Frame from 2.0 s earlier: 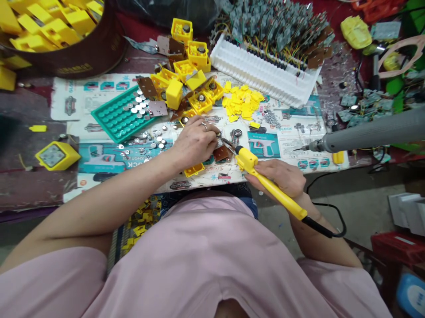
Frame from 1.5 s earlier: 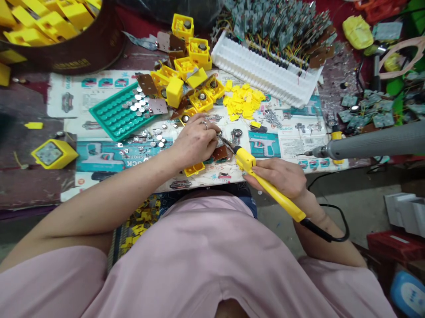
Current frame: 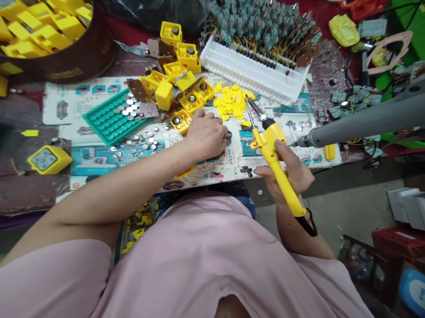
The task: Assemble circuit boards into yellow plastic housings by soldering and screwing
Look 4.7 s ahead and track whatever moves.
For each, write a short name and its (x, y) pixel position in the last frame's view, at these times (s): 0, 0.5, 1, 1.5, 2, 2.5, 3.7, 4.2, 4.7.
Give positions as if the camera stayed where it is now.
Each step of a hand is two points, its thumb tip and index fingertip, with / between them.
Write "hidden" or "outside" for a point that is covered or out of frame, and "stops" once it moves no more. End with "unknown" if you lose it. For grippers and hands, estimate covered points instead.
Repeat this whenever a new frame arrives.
yellow soldering iron: (276, 166) (268, 152) (264, 144) (250, 138) (307, 198) (272, 198) (267, 194) (302, 212) (289, 205)
brown square circuit board: (219, 153) (217, 157) (214, 145) hidden hidden hidden hidden (199, 139) (199, 139)
small round buzzer: hidden hidden (237, 141) (228, 142) (231, 145) (230, 144) (231, 144) (209, 135) (209, 135)
left hand: (224, 137)/(220, 142) (226, 135)/(223, 141) (224, 147)/(224, 143) (219, 149)/(218, 152) (223, 152)/(222, 156) (226, 153)/(221, 157) (221, 155)/(218, 160) (248, 76)/(238, 86) (336, 33)/(314, 38)
right hand: (251, 171)/(277, 141) (249, 150)/(253, 133) (239, 144)/(250, 128) (232, 140)/(232, 132) (290, 187)/(309, 168) (259, 191)/(263, 191) (256, 189)/(258, 189) (288, 199)/(288, 191) (276, 193)/(283, 184)

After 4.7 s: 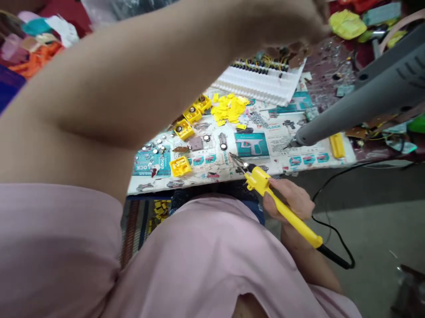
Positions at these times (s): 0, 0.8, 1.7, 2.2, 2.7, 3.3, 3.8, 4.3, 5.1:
yellow soldering iron: (278, 203) (270, 182) (258, 174) (262, 181) (255, 168) (217, 132) (225, 139) (217, 134) (212, 134)
green and brown circuit board: (182, 149) (182, 149) (182, 149) (182, 149) (182, 149) (182, 151) (187, 147) (191, 145) (197, 144)
brown square circuit board: (195, 143) (195, 141) (193, 114) hidden hidden hidden hidden hidden hidden
left hand: (301, 33)/(288, 41) (202, 137)/(200, 137) (198, 116)/(196, 112) (209, 53)/(205, 54) (157, 136)/(164, 136) (180, 147)/(185, 148) (195, 146)/(200, 148) (192, 149)/(197, 151) (201, 147)/(198, 144)
right hand: (267, 192)/(269, 181) (251, 175)/(268, 156) (242, 169)/(253, 147) (249, 175)/(257, 159) (240, 167)/(242, 146) (209, 137)/(202, 130) (209, 142)/(210, 138) (205, 146)/(204, 136) (207, 142)/(197, 134)

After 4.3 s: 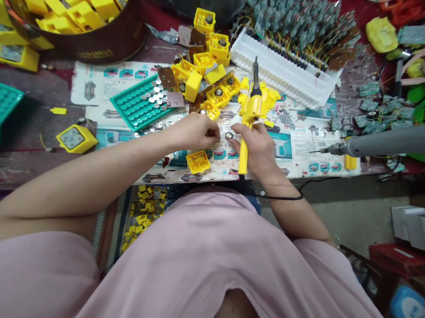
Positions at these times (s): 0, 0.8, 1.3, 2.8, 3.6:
yellow soldering iron: (247, 128) (239, 126) (247, 125) (317, 189) (281, 195)
green and brown circuit board: (211, 134) (218, 135) (220, 134) (213, 147) hidden
left hand: (213, 140)/(215, 142) (225, 139)/(217, 135) (222, 140)/(224, 135) (216, 147)/(217, 149) (220, 142)/(218, 141)
right hand: (231, 139)/(230, 128) (233, 135)/(221, 124) (235, 138)/(228, 125) (299, 195)/(306, 154) (263, 188)/(277, 179)

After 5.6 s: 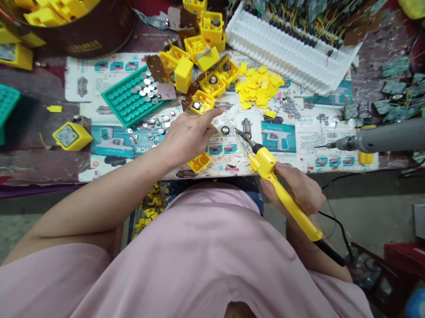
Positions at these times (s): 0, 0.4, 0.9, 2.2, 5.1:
yellow soldering iron: (280, 189) (281, 189) (270, 189) (268, 194) (356, 116)
left hand: (211, 127)/(219, 116) (213, 132)/(215, 131) (213, 132)/(215, 132) (214, 133)/(215, 133) (192, 169)/(192, 148)
right hand: (265, 176)/(273, 165) (265, 176)/(277, 165) (251, 179)/(262, 174) (248, 181)/(251, 177) (270, 159)/(258, 158)

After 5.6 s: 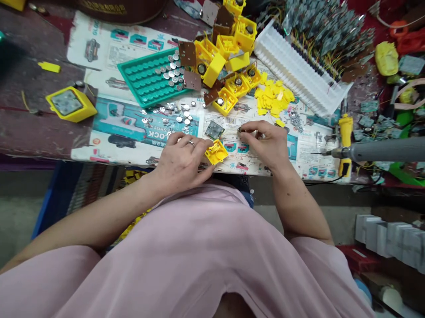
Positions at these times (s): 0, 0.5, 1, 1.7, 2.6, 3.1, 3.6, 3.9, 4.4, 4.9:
yellow plastic housing: (216, 153) (222, 152) (226, 152) (229, 152) (224, 148) (223, 149) (223, 154) (222, 154) stops
green and brown circuit board: (214, 131) (214, 131) (214, 131) (214, 131) (214, 131) (214, 131) (215, 133) (224, 133) (234, 134) (233, 146)
small round buzzer: (240, 131) (223, 151) (226, 152) (228, 152) (224, 153) stops
left hand: (214, 162)/(213, 145) (222, 164)/(215, 148) (221, 164)/(218, 152) (221, 164)/(217, 152) (217, 161)/(223, 151) (218, 159)/(223, 152) (213, 161)/(224, 156) (212, 161)/(223, 156) (213, 160)/(224, 155) (215, 158)/(223, 140)
right hand: (242, 135)/(239, 133) (225, 154)/(222, 155) (227, 154)/(230, 158) (228, 152)/(232, 155) (229, 159)/(229, 158) (231, 154)/(232, 159) (214, 126)/(214, 114) (222, 130)/(227, 130) (236, 137)/(242, 131) (235, 156)/(231, 138)

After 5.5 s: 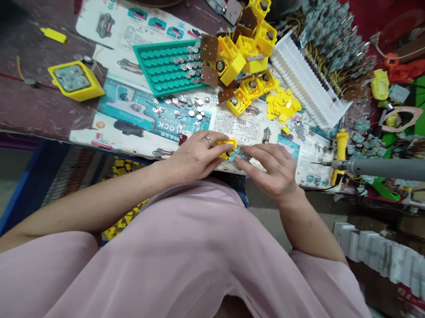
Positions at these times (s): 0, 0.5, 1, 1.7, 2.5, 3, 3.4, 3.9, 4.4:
green and brown circuit board: (236, 155) (229, 162) (232, 161) (238, 150) (228, 148) (230, 146) (226, 149) stops
left hand: (223, 157)/(234, 146) (222, 157)/(233, 151) (222, 157)/(229, 152) (225, 152)/(229, 149) (211, 163)/(223, 161) (211, 161)/(227, 160) (214, 160)/(220, 159) stops
right hand: (245, 164)/(232, 164) (235, 172)/(227, 174) (249, 164)/(245, 155) (243, 154)/(241, 148) (232, 144)/(225, 142) (235, 143)/(230, 140) (231, 146)/(225, 143) (230, 146)/(223, 142) (232, 158)/(225, 147)

